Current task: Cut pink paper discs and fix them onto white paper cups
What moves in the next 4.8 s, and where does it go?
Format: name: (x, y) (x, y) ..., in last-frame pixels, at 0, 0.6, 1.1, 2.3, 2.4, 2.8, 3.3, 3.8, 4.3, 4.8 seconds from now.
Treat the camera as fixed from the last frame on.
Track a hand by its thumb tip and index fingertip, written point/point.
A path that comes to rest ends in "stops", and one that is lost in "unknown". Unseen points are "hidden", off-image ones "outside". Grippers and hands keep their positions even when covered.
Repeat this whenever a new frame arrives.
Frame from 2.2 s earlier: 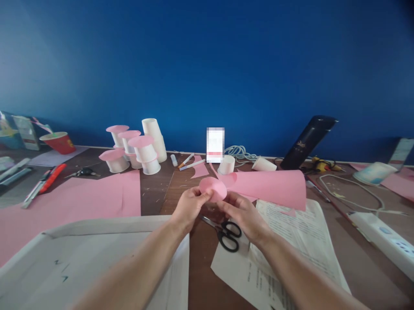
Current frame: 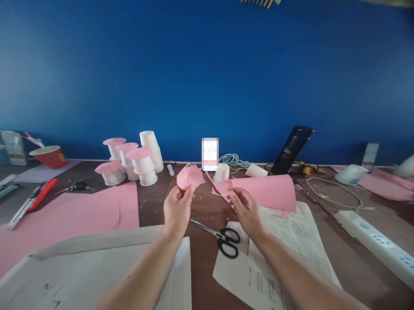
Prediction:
pink paper disc: (190, 178) (174, 177) (174, 178) (184, 178) (183, 179) (173, 181) (174, 196) stops
short white paper cup: (222, 173) (219, 174) (218, 175) (212, 209) (213, 209) (218, 213) stops
small teal tape roll: (189, 202) (189, 202) (189, 202) (189, 202) (189, 202) (189, 202) (189, 202) (189, 202) (201, 193) (217, 204)
left hand: (194, 186)/(194, 193) (182, 182)/(182, 191) (181, 183)/(182, 190) (182, 187)/(179, 192) (177, 187)/(175, 191) (165, 188)/(165, 190) (155, 194)/(161, 191) (191, 204)/(189, 199) (201, 197)/(201, 191) (214, 208)/(218, 199)
right hand: (231, 193)/(228, 192) (218, 174)/(236, 160) (215, 173)/(231, 159) (207, 215)/(223, 185) (208, 215)/(222, 186) (209, 215)/(220, 187) (210, 215)/(220, 186) (209, 216)/(218, 187) (221, 210)/(226, 186) (220, 207)/(212, 200)

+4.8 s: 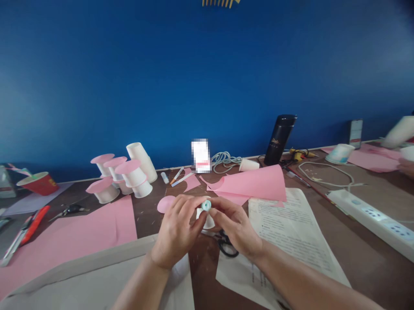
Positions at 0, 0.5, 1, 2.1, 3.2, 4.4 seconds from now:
small teal tape roll: (206, 206) (210, 207) (212, 209) (207, 209) (199, 203) (197, 203)
right hand: (210, 208)/(202, 203) (211, 206)/(206, 206) (211, 206)/(213, 210) (214, 204)/(206, 208) (218, 203)/(220, 206) (215, 203)/(216, 202)

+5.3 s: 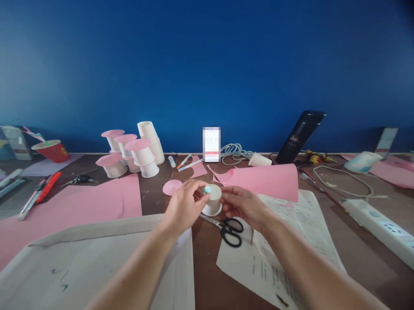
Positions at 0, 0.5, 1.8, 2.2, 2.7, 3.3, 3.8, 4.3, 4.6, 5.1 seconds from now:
small teal tape roll: (207, 189) (217, 193) (219, 204) (220, 199) (204, 186) (204, 190) stops
left hand: (207, 194)/(208, 187) (217, 198)/(220, 187) (218, 206)/(225, 200) (220, 204)/(226, 195) (205, 190)/(204, 185) (204, 194)/(204, 189) stops
right hand: (222, 193)/(220, 191) (223, 193)/(217, 193) (221, 201)/(223, 205) (221, 198)/(219, 202) (226, 196)/(228, 197) (224, 200)/(224, 204) (224, 199)/(222, 200) (225, 198)/(221, 199) (224, 198)/(219, 199) (221, 201)/(214, 196)

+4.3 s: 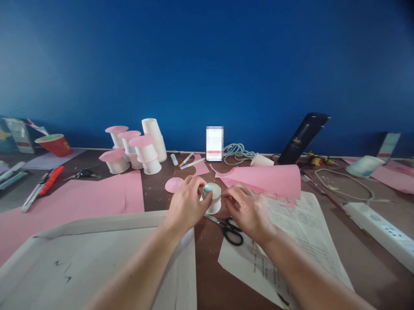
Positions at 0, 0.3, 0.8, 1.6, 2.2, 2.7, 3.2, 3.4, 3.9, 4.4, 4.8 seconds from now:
right hand: (228, 196)/(224, 197) (227, 196)/(222, 197) (224, 199)/(217, 194) (225, 194)/(219, 189) (221, 194)/(216, 191) (231, 191)/(229, 181) (230, 186)/(223, 186) (225, 190)/(218, 192) (219, 198)/(218, 195) (217, 200)/(222, 199) (232, 188)/(234, 194)

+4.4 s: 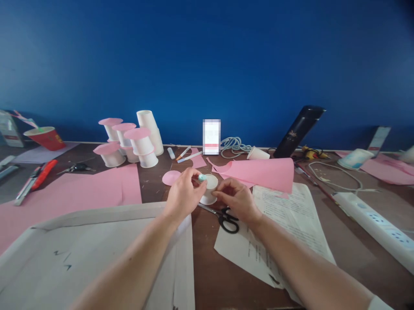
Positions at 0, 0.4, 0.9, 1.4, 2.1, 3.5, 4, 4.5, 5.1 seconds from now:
small teal tape roll: (202, 177) (202, 177) (202, 177) (202, 178) (202, 178) (217, 180) (220, 186) (221, 189) (220, 190)
left hand: (205, 181)/(201, 179) (204, 181)/(201, 178) (204, 181)/(201, 178) (204, 181)/(201, 178) (204, 181)/(202, 178) (217, 184)/(219, 175) (218, 188)/(221, 182) (219, 189)/(222, 186) (217, 191)/(222, 188)
right hand: (214, 191)/(219, 190) (229, 179)/(230, 185) (234, 196)/(231, 201) (223, 181)/(223, 183) (221, 187)/(219, 189) (223, 183)/(217, 184) (222, 184)/(220, 190) (223, 184)/(224, 193) (223, 186)/(221, 193)

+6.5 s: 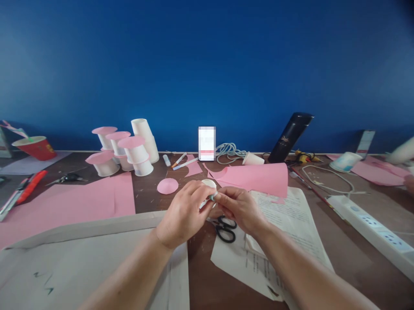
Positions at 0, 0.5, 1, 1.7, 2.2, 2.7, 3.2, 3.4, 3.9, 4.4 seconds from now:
small teal tape roll: (213, 196) (214, 196) (212, 194) (201, 186) (202, 186) (201, 186) (202, 186) (202, 188) (202, 187) (201, 184)
left hand: (210, 199)/(216, 196) (214, 199)/(214, 199) (212, 196)/(211, 194) (203, 189)/(200, 187) (202, 190)/(200, 187) (202, 190)/(200, 186) (202, 190)/(200, 187) (203, 191)/(200, 187) (202, 190)/(199, 188) (203, 187)/(200, 183)
right hand: (215, 193)/(214, 201) (216, 195)/(218, 190) (221, 187)/(222, 189) (221, 189)/(221, 188) (220, 191)/(219, 192) (219, 191)/(218, 188) (217, 194)/(213, 193) (216, 195)/(211, 194) (213, 197)/(209, 197) (213, 197)/(208, 197)

